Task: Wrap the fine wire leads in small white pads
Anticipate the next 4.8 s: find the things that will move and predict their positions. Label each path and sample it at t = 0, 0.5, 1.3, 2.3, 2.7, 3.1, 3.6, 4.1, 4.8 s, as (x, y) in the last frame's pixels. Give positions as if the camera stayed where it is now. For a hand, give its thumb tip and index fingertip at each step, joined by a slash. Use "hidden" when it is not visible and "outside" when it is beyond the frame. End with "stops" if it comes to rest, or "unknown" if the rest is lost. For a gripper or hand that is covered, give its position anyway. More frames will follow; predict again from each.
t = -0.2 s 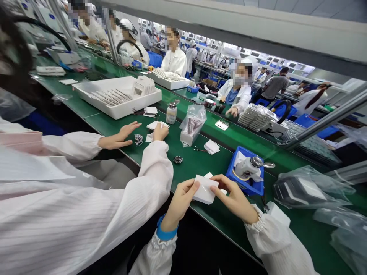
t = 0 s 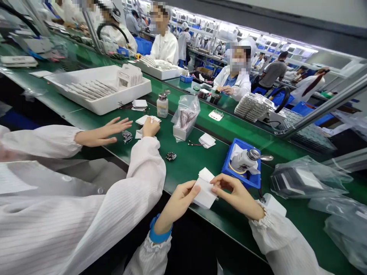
white square panel with wire leads: (205, 193) (205, 202) (204, 203) stops
folded white wiping cloth: (206, 175) (207, 178) (216, 177) (205, 183) (204, 186) (207, 182) (210, 180) (211, 180) (215, 200)
left hand: (202, 185)/(209, 188) (206, 194)/(210, 183) (199, 196)/(207, 193) (201, 198)/(204, 200) stops
right hand: (212, 185)/(211, 185) (211, 180)/(212, 180) (219, 184)/(216, 176) (206, 186)/(206, 189) (206, 188)/(207, 191) (206, 187)/(207, 191) (209, 183)/(210, 188) (211, 184)/(211, 187) (218, 205)/(217, 207)

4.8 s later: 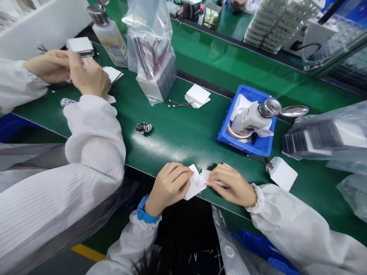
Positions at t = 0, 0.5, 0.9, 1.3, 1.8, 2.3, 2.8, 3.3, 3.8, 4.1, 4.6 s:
white square panel with wire leads: (194, 182) (193, 182) (191, 182) (194, 182) (192, 181) (195, 170) (206, 96) (198, 94) stops
white square panel with wire leads: (283, 173) (283, 173) (283, 173) (283, 173) (283, 173) (283, 173) (283, 173) (282, 170) (333, 185) (182, 184) (175, 179)
folded white wiping cloth: (206, 178) (207, 184) (202, 180) (213, 172) (218, 169) (221, 164) (226, 169) (226, 169) (226, 169) hidden hidden
left hand: (188, 175)/(193, 176) (188, 175)/(193, 176) (188, 175)/(193, 177) (188, 175)/(193, 177) (195, 195)/(202, 178) (180, 173)/(204, 162) (218, 102)/(212, 80) (223, 149)/(228, 115) (205, 172)/(228, 179) (169, 170)/(201, 163) (182, 194)/(198, 182)
right hand: (210, 184)/(209, 185) (208, 190)/(207, 191) (206, 190)/(203, 190) (209, 177)/(209, 179) (223, 160)/(219, 156) (224, 159)/(220, 154) (224, 173)/(219, 166) (284, 185)/(282, 170) (343, 214)/(335, 195) (186, 270)/(177, 210) (160, 172)/(147, 164)

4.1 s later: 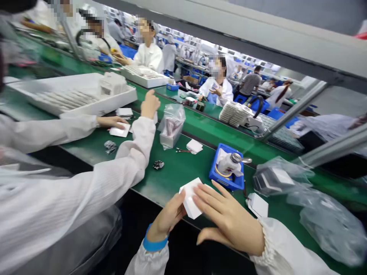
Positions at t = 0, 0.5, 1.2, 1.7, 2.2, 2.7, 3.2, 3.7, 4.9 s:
white square panel with wire leads: (193, 198) (189, 193) (185, 196) (185, 197) (185, 200) (185, 199) (184, 198) (185, 198) (188, 185)
left hand: (187, 187)/(201, 188) (196, 198)/(201, 198) (194, 196)/(196, 199) (194, 198)/(191, 207) (195, 200)/(191, 209) (195, 200)/(192, 211) stops
right hand: (202, 239)/(195, 205) (185, 184)/(180, 179) (183, 187)/(176, 184) (186, 187)/(175, 185) (187, 192)/(176, 186) (187, 190)/(179, 191) (186, 189)/(179, 189) (188, 191)/(179, 191) (197, 188)/(182, 189)

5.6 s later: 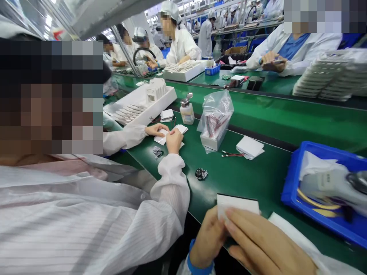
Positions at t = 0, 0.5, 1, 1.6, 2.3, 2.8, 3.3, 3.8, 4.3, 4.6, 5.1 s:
white square panel with wire leads: (238, 212) (231, 227) (240, 241) (241, 239) (244, 246) (241, 244) (240, 237) (240, 241) (243, 243) (245, 239) (246, 241)
thin black tape strip: hidden hidden hidden hidden hidden hidden hidden (236, 235) (240, 237) (242, 234) (243, 239)
left hand: (179, 127)/(183, 129) (224, 211)/(236, 219) (242, 236)/(249, 237) (239, 232)/(247, 240) (242, 235)/(247, 244) (239, 234)/(244, 247) (241, 234)/(249, 240) (239, 238)/(251, 234) (243, 242)/(255, 233) (244, 240)/(255, 231) (245, 241)/(258, 232)
right hand: (236, 247)/(221, 229) (247, 234)/(231, 226) (243, 231)/(226, 224) (240, 230)/(230, 226) (240, 230)/(230, 229) (239, 227)/(229, 227) (241, 225)/(231, 225) (240, 238)/(237, 246) (242, 239)/(240, 250) (245, 234)/(243, 243) (249, 234)/(246, 242)

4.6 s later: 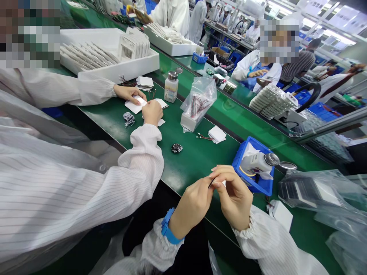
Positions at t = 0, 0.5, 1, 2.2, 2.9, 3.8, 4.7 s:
white square panel with wire leads: (213, 184) (213, 185) (213, 185) (213, 182) (209, 182) (213, 179) (212, 175)
thin black tape strip: (212, 182) (212, 185) (211, 179) (211, 179) (208, 178) (212, 173) (230, 163)
left hand: (211, 187)/(219, 181) (212, 186)/(220, 181) (209, 185)/(219, 177) (214, 184)/(220, 176) (209, 181)/(215, 180) (209, 181)/(217, 173) (205, 179)/(210, 172)
right hand: (215, 180)/(214, 183) (218, 180)/(216, 184) (211, 181)/(214, 182) (218, 174)/(216, 178) (211, 176)/(208, 175) (224, 169)/(223, 171) (258, 156)/(252, 159)

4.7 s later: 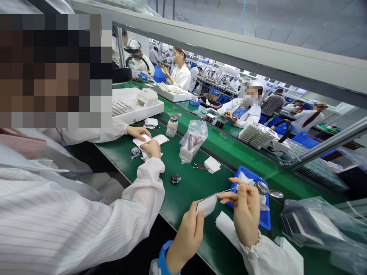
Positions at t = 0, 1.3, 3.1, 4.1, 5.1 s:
white square panel with wire leads: (207, 205) hidden hidden (204, 231) (196, 240)
folded white wiping cloth: (227, 228) hidden hidden (225, 226) (192, 216)
right hand: (241, 185)/(239, 188) (178, 189)/(179, 192) (189, 188)/(186, 176) (225, 219)/(223, 219) (194, 217)/(192, 220)

